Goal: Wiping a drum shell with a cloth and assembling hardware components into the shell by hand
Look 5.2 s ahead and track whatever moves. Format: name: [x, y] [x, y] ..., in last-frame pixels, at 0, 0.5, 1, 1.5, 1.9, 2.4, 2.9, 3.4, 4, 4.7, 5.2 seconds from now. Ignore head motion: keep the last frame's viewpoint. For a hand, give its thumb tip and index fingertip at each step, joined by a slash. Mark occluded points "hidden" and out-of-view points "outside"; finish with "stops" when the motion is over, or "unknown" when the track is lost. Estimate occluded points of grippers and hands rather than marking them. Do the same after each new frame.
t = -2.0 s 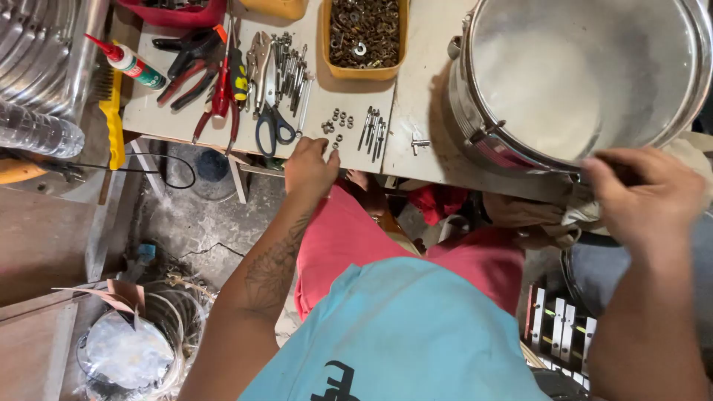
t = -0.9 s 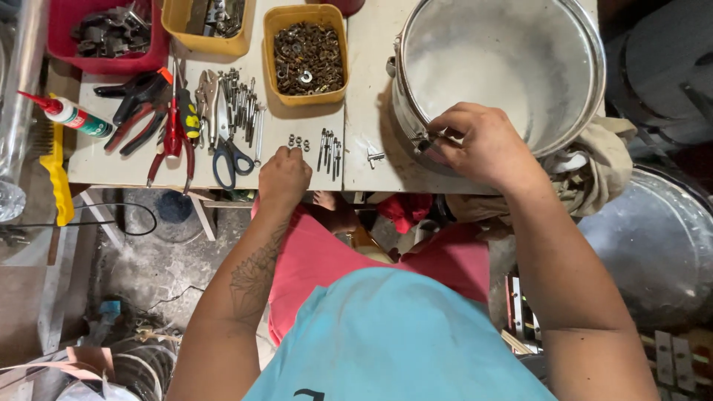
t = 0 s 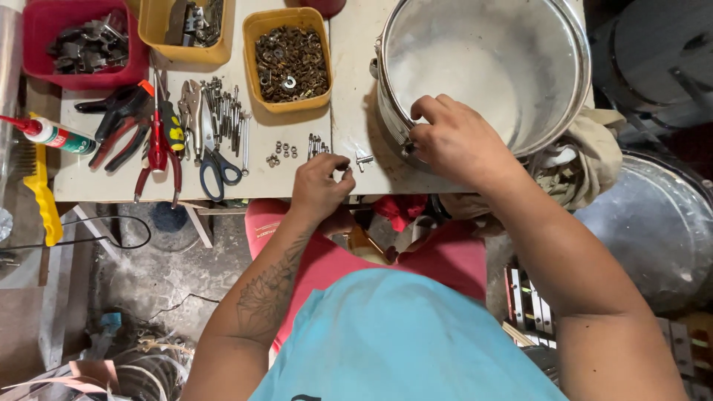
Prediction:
metal drum with chrome hoop: [482, 76] [483, 77] [485, 73] [492, 60] [490, 62] [484, 75] stops
T-shaped metal drum key: [363, 159] hidden hidden hidden hidden hidden hidden hidden hidden [377, 152] [374, 155]
steel tension rod: [432, 132] [442, 126] [437, 133] [433, 133] [429, 132] [424, 132] [429, 129] [427, 127] [420, 139] stops
left hand: [348, 172]/[348, 164] [410, 148]/[411, 132] [416, 146]/[422, 125] [419, 148]/[418, 135] [415, 148]/[416, 134] [408, 148]/[410, 126] [406, 151]/[418, 122] [411, 143]/[420, 118] [395, 143]/[397, 117] [394, 148]/[394, 126] [392, 150]/[393, 131]
right hand: [417, 145]/[422, 139] [463, 121]/[467, 118] [454, 130]/[462, 125] [448, 123]/[446, 124] [433, 125]/[441, 117] [429, 127]/[436, 119] [433, 127]/[445, 123] [434, 123]/[445, 120] [432, 131]/[440, 132] stops

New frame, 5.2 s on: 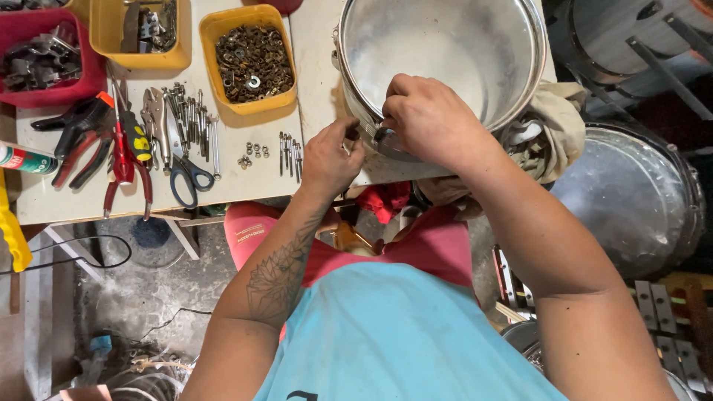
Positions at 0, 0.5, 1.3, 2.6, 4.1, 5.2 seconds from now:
left hand: [359, 141]/[358, 122] [360, 146]/[361, 128] [361, 155]/[358, 139] [361, 157]/[359, 140] [372, 141]/[379, 121] [365, 111]/[368, 95]
right hand: [392, 122]/[398, 119] [385, 117]/[394, 114] [383, 126]/[403, 117] [372, 119]/[406, 122] [387, 125]/[391, 112] [366, 99]/[372, 95]

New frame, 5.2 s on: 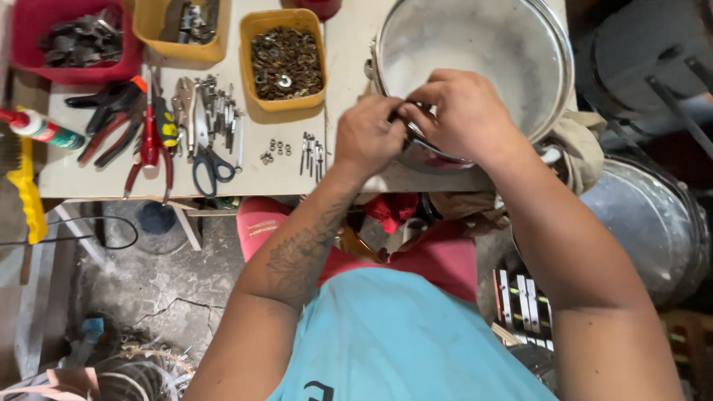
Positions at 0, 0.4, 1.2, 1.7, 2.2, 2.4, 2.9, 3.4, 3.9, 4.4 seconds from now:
metal drum with chrome hoop: [472, 72] [469, 76] [460, 69] [459, 73] [459, 73] [456, 65] stops
steel tension rod: hidden [451, 137] [451, 137] [451, 137] [433, 131] [429, 129] [420, 126] [407, 133] stops
left hand: [400, 119]/[404, 104] [392, 105]/[388, 97] [397, 114]/[392, 103] [424, 116]/[421, 106] [423, 133]/[420, 124] [421, 135]/[423, 124] [417, 134]/[421, 125] [388, 142]/[385, 126] [256, 193]/[248, 185] [210, 307]/[206, 306]
right hand: [403, 108]/[409, 104] [514, 119]/[509, 104] [447, 144]/[469, 136] [465, 138]/[477, 135] [443, 131]/[448, 120] [431, 130]/[432, 121] [426, 128]/[426, 124] [425, 132]/[422, 118] [402, 134]/[408, 115] [398, 131]/[413, 130]

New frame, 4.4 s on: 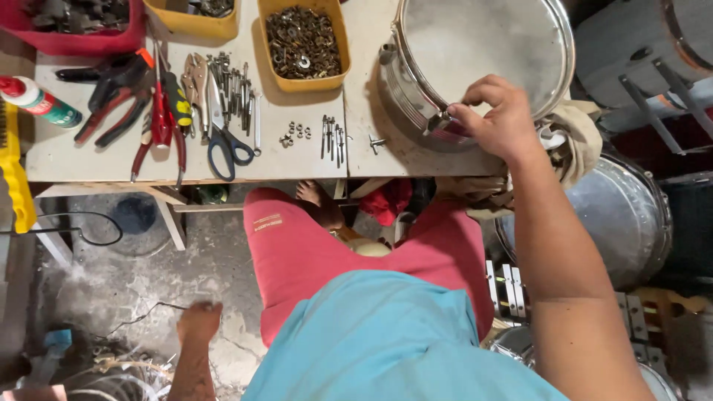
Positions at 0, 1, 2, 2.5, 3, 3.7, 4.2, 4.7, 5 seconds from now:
left hand: [220, 302]/[213, 303] [213, 329]/[208, 341] [229, 333]/[227, 334] [243, 316]/[237, 323] [239, 335]/[238, 344] [234, 332]/[233, 350] [233, 340]/[235, 351] [231, 340]/[232, 354] [231, 338]/[229, 356]
right hand: [449, 107]/[462, 107] [436, 105]/[473, 112] [444, 100]/[471, 111] [452, 110]/[471, 97] [454, 104]/[467, 103] [451, 104]/[466, 96] [452, 105]/[465, 100] [444, 100]/[468, 102] [449, 81]/[478, 101]

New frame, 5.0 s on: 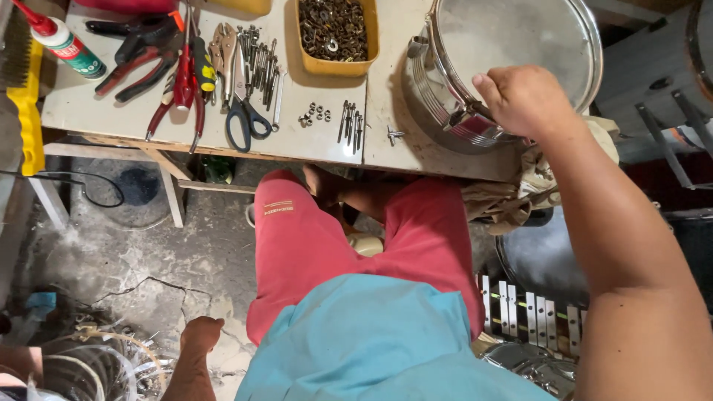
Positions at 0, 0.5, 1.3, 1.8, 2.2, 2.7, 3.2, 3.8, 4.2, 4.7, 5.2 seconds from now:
left hand: [220, 318]/[216, 337] [226, 315]/[221, 333] [223, 321]/[220, 339] [226, 314]/[222, 329] [222, 324]/[220, 342] [229, 324]/[227, 337] [239, 316]/[234, 328] [232, 291]/[221, 298] [232, 315]/[226, 336] [207, 255]/[203, 256] [414, 142]/[414, 142]
right hand: [476, 78]/[502, 101] [472, 99]/[491, 103] [474, 99]/[490, 99] [458, 104]/[500, 114] [471, 100]/[490, 107] [475, 103]/[490, 101] [468, 107]/[507, 125] [460, 120]/[461, 124] [459, 117]/[461, 122] [460, 115]/[461, 123] [467, 134]/[476, 136]

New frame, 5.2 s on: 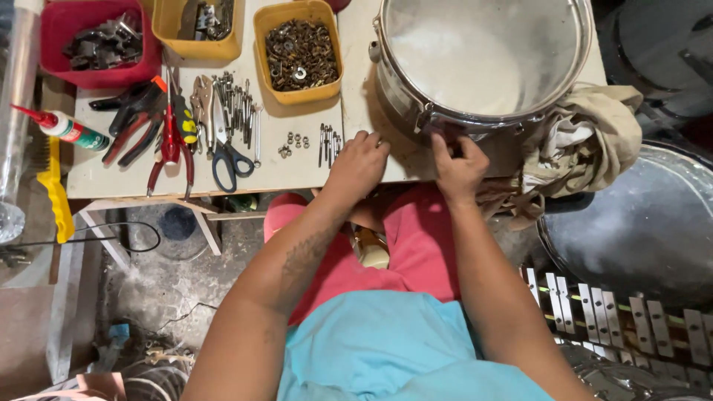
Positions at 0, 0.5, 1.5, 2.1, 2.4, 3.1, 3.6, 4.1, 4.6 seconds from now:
T-shaped metal drum key: [379, 140] [392, 128] [428, 94] [428, 99] [430, 98] [435, 96] hidden hidden hidden
steel tension rod: [428, 109] [428, 109] [445, 108] [442, 105] [444, 112] [440, 105] [443, 95] [438, 98] [438, 99]
left hand: [383, 153]/[384, 152] [378, 131]/[371, 130] [448, 93]/[427, 98] [418, 100]/[429, 105] [432, 101]/[434, 107] [422, 96]/[458, 86] [422, 91]/[429, 76] [444, 121]/[429, 111] [443, 113]/[431, 116]
right hand: [434, 136]/[446, 136] [583, 144]/[590, 138] [554, 131]/[561, 131] [549, 130]/[561, 130] [554, 133]/[561, 128] [554, 136]/[559, 128] [555, 137]/[560, 130] [551, 136]/[562, 131] [548, 137]/[559, 132]

